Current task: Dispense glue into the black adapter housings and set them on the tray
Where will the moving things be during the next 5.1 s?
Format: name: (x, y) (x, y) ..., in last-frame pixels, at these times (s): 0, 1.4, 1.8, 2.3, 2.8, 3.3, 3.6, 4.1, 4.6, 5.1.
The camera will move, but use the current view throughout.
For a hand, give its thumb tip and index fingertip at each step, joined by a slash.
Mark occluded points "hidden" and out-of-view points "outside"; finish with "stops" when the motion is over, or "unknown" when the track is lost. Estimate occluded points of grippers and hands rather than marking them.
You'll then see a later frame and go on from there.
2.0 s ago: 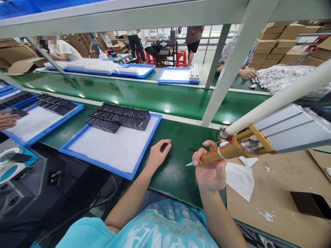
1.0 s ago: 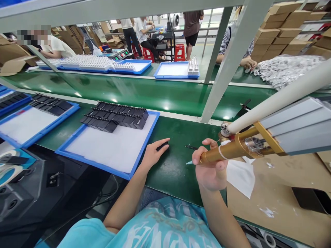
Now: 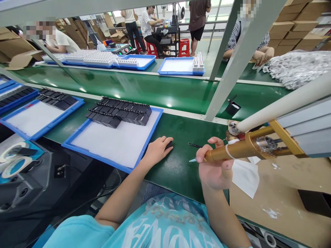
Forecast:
gold and silver glue dispenser gun: (267, 142) (254, 144) (265, 137) (256, 139) (256, 139) (261, 136) (260, 137) (261, 137) (262, 136) (259, 137)
black adapter housing: (169, 145) (116, 121) (116, 122) stops
black adapter housing: (233, 108) (233, 108) (233, 108) (194, 98) (184, 127) (166, 142) (165, 145) (167, 145) (174, 140) (176, 142)
left hand: (172, 147)/(173, 141) (122, 121)/(120, 114) (132, 113)/(128, 103) (198, 105)/(187, 93) (179, 136)/(183, 116) (174, 139)/(178, 135) (174, 138)/(179, 136) (176, 138)/(174, 131) (180, 141)/(183, 129) (183, 147)/(186, 133)
right hand: (226, 159)/(223, 147) (227, 158)/(228, 140) (226, 158)/(227, 141) (227, 157)/(225, 140) (228, 158)/(227, 141) (226, 158)/(231, 139) (225, 158)/(230, 140) stops

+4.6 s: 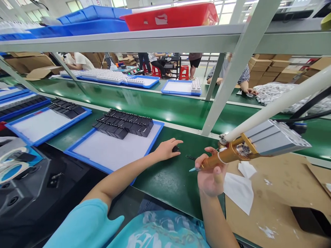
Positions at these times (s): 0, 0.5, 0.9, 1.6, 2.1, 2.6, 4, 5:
gold and silver glue dispenser gun: (243, 148) (241, 149) (244, 148) (246, 150) (242, 155) (239, 155) (230, 148) (244, 151)
black adapter housing: (175, 149) (176, 151) (176, 152) (167, 159) (166, 175) (167, 176) (169, 172) (174, 156)
left hand: (179, 153)/(182, 142) (182, 159)/(185, 146) (183, 156)/(184, 153) (172, 165)/(172, 157) (173, 180)/(171, 170) (174, 182)/(172, 171) (176, 176)/(175, 165) (175, 157)/(179, 152)
right hand: (216, 166)/(219, 151) (216, 167)/(219, 152) (217, 166)/(219, 152) (216, 165)/(216, 150) (212, 169)/(206, 151) (209, 171)/(199, 157) (205, 168)/(197, 149) (218, 168)/(211, 154)

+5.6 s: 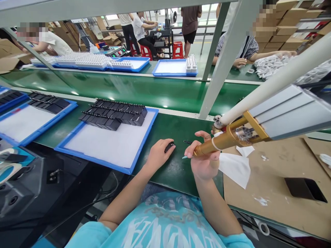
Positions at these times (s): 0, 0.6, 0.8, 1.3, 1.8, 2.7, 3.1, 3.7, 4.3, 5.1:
black adapter housing: (169, 146) (173, 146) (174, 146) (172, 145) (175, 145) (176, 147) (159, 146) (119, 123) (118, 126) (118, 126)
black adapter housing: hidden (167, 95) (167, 95) (167, 95) (167, 95) (167, 95) (167, 95) (167, 95) (167, 95) (167, 136)
left hand: (174, 146)/(174, 141) (177, 145)/(176, 142) (177, 146)/(173, 139) (176, 145)/(174, 133) (178, 142)/(182, 145) (178, 151)/(179, 141) (153, 136)/(164, 134) (124, 126)/(123, 119) (151, 104)/(144, 91) (165, 144)/(170, 135)
right hand: (216, 151)/(208, 140) (216, 152)/(208, 138) (216, 152)/(209, 137) (217, 151)/(211, 137) (217, 150)/(211, 135) (217, 149)/(214, 133) (216, 150)/(215, 133) (217, 150)/(210, 140) (218, 150)/(212, 133) (218, 151)/(211, 136)

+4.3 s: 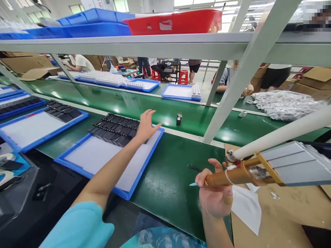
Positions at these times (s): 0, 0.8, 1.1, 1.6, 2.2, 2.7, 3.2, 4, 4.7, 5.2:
gold and silver glue dispenser gun: (259, 172) (257, 170) (257, 166) (249, 161) (246, 161) (243, 159) (242, 161) (252, 158) stops
black adapter housing: (179, 120) (177, 163) (172, 176) (171, 182) (169, 186) (169, 184) (172, 185) (173, 168) (178, 169) (176, 171)
left hand: (160, 124)/(155, 112) (170, 167)/(175, 158) (173, 182)/(174, 165) (175, 183)/(174, 171) (175, 189)/(174, 179) (176, 187)/(174, 177) (181, 187)/(179, 174) (180, 171)/(179, 159) (177, 170)/(182, 160) (178, 174)/(182, 165)
right hand: (229, 185)/(222, 165) (229, 185)/(221, 168) (230, 183)/(223, 163) (224, 177)/(214, 158) (218, 178)/(205, 165) (216, 176)/(205, 158) (212, 179)/(197, 164) (229, 175)/(218, 160) (229, 176)/(222, 162) (229, 175)/(221, 163)

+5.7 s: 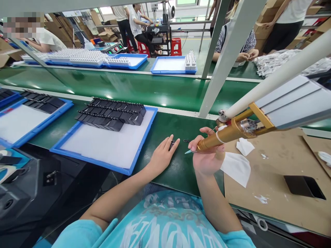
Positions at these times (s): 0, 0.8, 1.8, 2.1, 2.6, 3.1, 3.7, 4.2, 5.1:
black adapter housing: (171, 145) (168, 146) (119, 123) (118, 123) (121, 126) stops
black adapter housing: hidden hidden hidden hidden hidden hidden (242, 97) (242, 97) (207, 94)
left hand: (170, 149)/(179, 140) (164, 139)/(170, 130) (124, 126)/(128, 117) (126, 125)/(125, 114) (125, 128)/(115, 116) (127, 129)/(114, 115) (140, 119)/(139, 114) (138, 120)/(140, 115) (193, 105)/(192, 100)

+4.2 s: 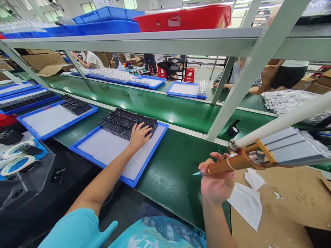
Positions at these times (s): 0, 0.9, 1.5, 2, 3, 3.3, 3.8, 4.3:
gold and silver glue dispenser gun: (257, 156) (256, 161) (253, 164) (258, 157) stops
black adapter housing: (233, 130) (214, 121) (207, 118) (178, 148) (173, 159) (176, 159) (173, 159) (175, 164)
left hand: (151, 133)/(152, 129) (203, 128)/(202, 123) (208, 126)/(204, 114) (173, 158)/(177, 140) (176, 165)/(184, 163) (180, 162)/(184, 156) (180, 150)/(180, 146) (180, 152)/(185, 151)

